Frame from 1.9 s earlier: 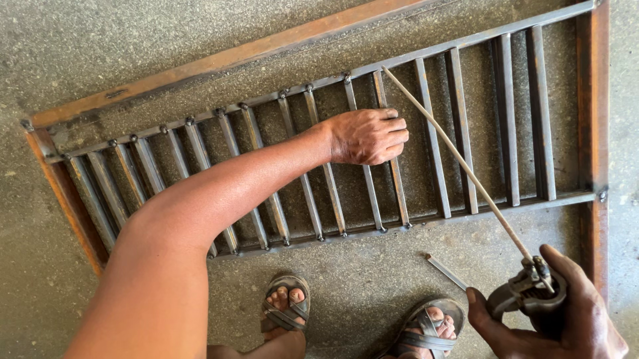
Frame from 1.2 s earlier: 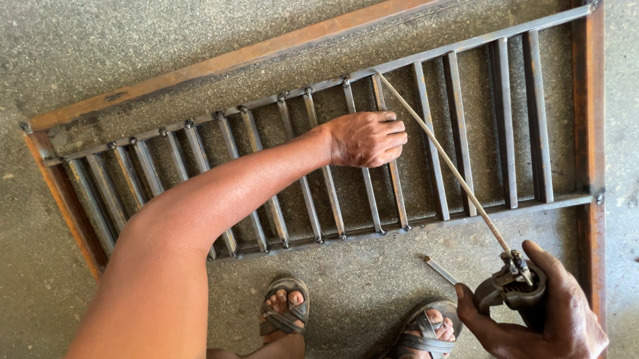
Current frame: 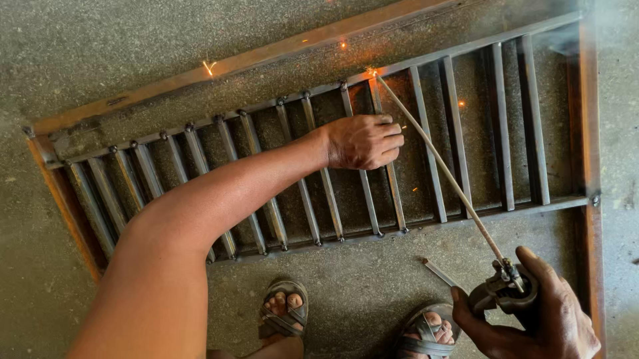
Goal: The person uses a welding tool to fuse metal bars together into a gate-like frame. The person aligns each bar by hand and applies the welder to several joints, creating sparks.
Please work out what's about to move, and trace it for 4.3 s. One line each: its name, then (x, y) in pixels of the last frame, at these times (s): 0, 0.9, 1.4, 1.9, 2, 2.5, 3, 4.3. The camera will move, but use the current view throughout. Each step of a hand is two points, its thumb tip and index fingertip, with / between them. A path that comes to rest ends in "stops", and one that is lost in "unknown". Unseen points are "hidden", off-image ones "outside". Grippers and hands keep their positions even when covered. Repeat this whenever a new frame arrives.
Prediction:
black electrode holder with welding rod: (509, 292) (499, 293) (500, 292) (517, 298) (523, 302) (562, 334) outside outside
left hand: (391, 149)/(377, 149) (379, 159)/(377, 154) (384, 157)/(393, 152) (388, 158)/(382, 153) (391, 156)/(381, 152) (391, 138)/(379, 137) (390, 97)/(372, 103) (390, 153)/(378, 157)
right hand: (462, 294)/(532, 249) (454, 291)/(516, 250) (457, 290)/(516, 250) (467, 295)/(541, 255) (470, 295)/(548, 257) (502, 321)/(581, 297) outside outside

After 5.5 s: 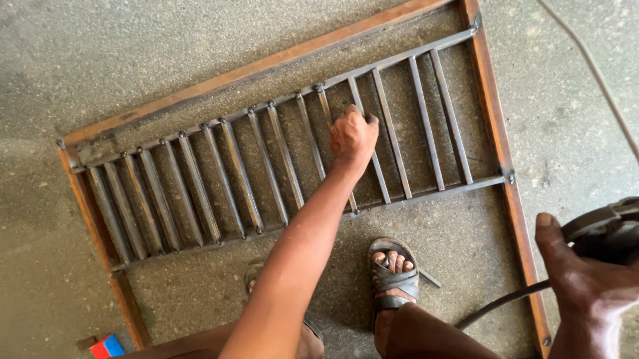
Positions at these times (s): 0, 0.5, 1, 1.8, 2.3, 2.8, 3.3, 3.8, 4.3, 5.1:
black electrode holder with welding rod: (606, 231) (573, 209) (510, 212) (480, 227) (468, 223) (457, 219) (463, 225) (452, 225) (449, 226) (468, 236)
left hand: (372, 115)/(361, 121) (373, 110)/(364, 120) (373, 101)/(363, 109) (368, 100)/(364, 112) (369, 100)/(363, 111) (370, 100)/(363, 110) (370, 102)/(361, 111) (369, 103)/(361, 112) (374, 106)/(362, 106) (370, 104)/(361, 113)
right hand: (553, 227)/(582, 228) (518, 211)/(556, 205) (461, 212)/(523, 182) (436, 230)/(487, 188) (426, 229)/(474, 184) (419, 226)/(468, 181) (423, 225)/(470, 187) (417, 231)/(463, 189) (415, 232)/(459, 189) (421, 233)/(471, 191)

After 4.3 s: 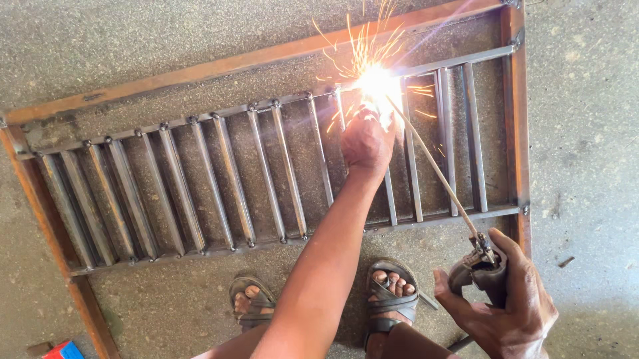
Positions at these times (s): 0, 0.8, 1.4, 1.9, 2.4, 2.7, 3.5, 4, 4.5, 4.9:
black electrode holder with welding rod: (482, 271) (506, 290) (522, 285) (534, 297) (573, 316) (581, 323) (587, 344) outside outside outside
left hand: (392, 114)/(379, 113) (388, 111)/(377, 120) (387, 122)/(378, 127) (392, 184)/(377, 158) (392, 204)/(375, 160) (391, 205)/(372, 166) (378, 149)/(382, 120) (380, 163)/(390, 162) (384, 158)/(370, 161) (384, 163)/(367, 163)
right hand: (440, 270)/(497, 231) (449, 277)/(512, 237) (467, 276)/(536, 240) (476, 280)/(552, 256) (510, 297)/(591, 281) (515, 299)/(602, 283) (513, 321)/(596, 308) outside outside outside

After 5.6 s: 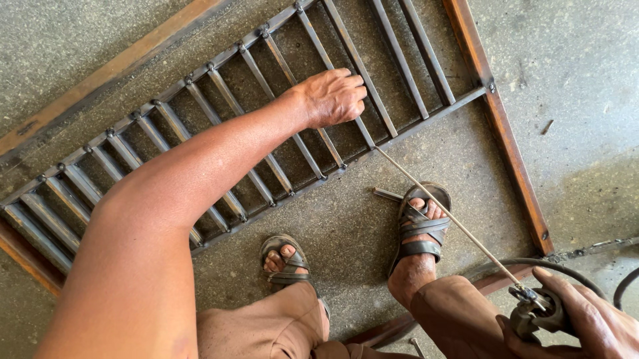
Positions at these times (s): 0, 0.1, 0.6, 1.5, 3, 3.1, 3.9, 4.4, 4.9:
black electrode holder with welding rod: (539, 313) (539, 314) (540, 314) (556, 309) (607, 75) (622, 76) stops
short metal bar offcut: (388, 194) (388, 194) (388, 194) (388, 194) (388, 194) (388, 194) (388, 194) (388, 194) (440, 200)
square steel crossbar: (337, 79) (337, 80) (339, 81) (340, 81) (356, 60) stops
square steel crossbar: (360, 67) (360, 67) (360, 67) (360, 67) (360, 67) (371, 54) (373, 57) (374, 61) (370, 58)
left hand: (348, 100)/(332, 107) (349, 101)/(332, 107) (354, 111)/(342, 111) (355, 108)/(343, 107) (336, 41)/(341, 45) (351, 23)/(348, 33) (367, 15)/(360, 30) (371, 22)/(365, 35) (369, 16)/(355, 26)
right hand: (505, 319)/(543, 260) (506, 320)/(544, 260) (523, 333)/(547, 269) (516, 308)/(575, 268) (570, 81)/(594, 64) (523, 80)/(533, 75) (395, 116)/(415, 114) (398, 117)/(412, 114) (440, 200)/(439, 187)

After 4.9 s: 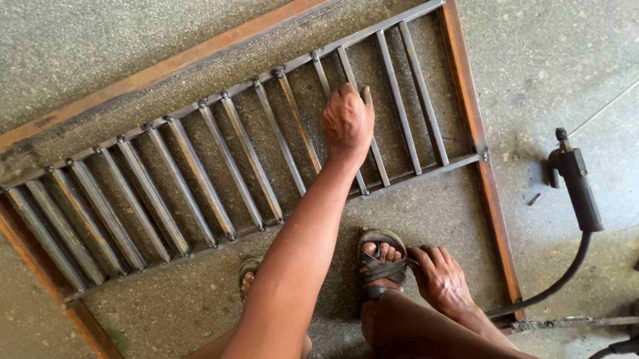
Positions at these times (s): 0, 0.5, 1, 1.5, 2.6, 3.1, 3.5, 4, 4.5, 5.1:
short metal bar offcut: (411, 262) (428, 220) (416, 88) (382, 42) (385, 33) (468, 60) (430, 90) stops
square steel crossbar: (364, 118) (365, 117) (373, 117) stops
left hand: (365, 86)/(353, 91) (368, 102)/(356, 110) (372, 99)/(363, 103) (380, 96)/(369, 102) (372, 100)/(369, 105) (373, 99)/(360, 104) (345, 97)/(335, 98) (337, 92)/(322, 90) (338, 93)/(325, 90) (358, 88)/(321, 92)
right hand: (413, 261)/(414, 248) (450, 242)/(453, 239) (438, 127)/(445, 132) (404, 80)/(414, 85) (399, 84)/(410, 93) (468, 99)/(478, 110) (357, 75)/(377, 76) (348, 77)/(370, 88) (349, 74)/(371, 90) (442, 85)/(452, 97)

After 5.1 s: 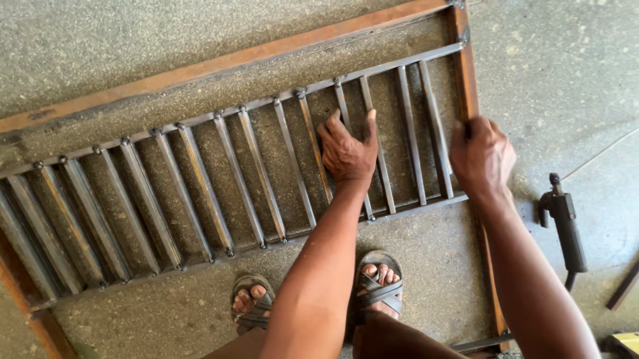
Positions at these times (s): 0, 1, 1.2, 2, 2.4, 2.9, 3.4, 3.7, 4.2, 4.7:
square steel crossbar: (377, 146) (381, 151) (382, 154) (382, 151) (384, 152) (391, 158) (386, 161) (380, 159) (370, 156) (374, 164)
square steel crossbar: (436, 130) (439, 137) (441, 139) (464, 104) (463, 76) (465, 71) (496, 127) (453, 134) (429, 135) (429, 135)
left hand: (373, 115)/(335, 112) (388, 136)/(340, 111) (389, 136)/(340, 113) (390, 142)/(342, 113) (393, 143)/(344, 114) (399, 142)/(344, 116) (392, 149)/(341, 115) (386, 144)/(339, 112) (371, 134)/(332, 111) (357, 128)/(333, 117)
right hand: (451, 125)/(458, 137) (443, 141)/(455, 146) (439, 139)/(451, 139) (461, 112)/(451, 102) (471, 92)/(432, 78) (443, 85)/(451, 77) (488, 138)/(493, 139) (453, 150)/(457, 148) (369, 186)/(380, 178) (378, 194)/(382, 186)

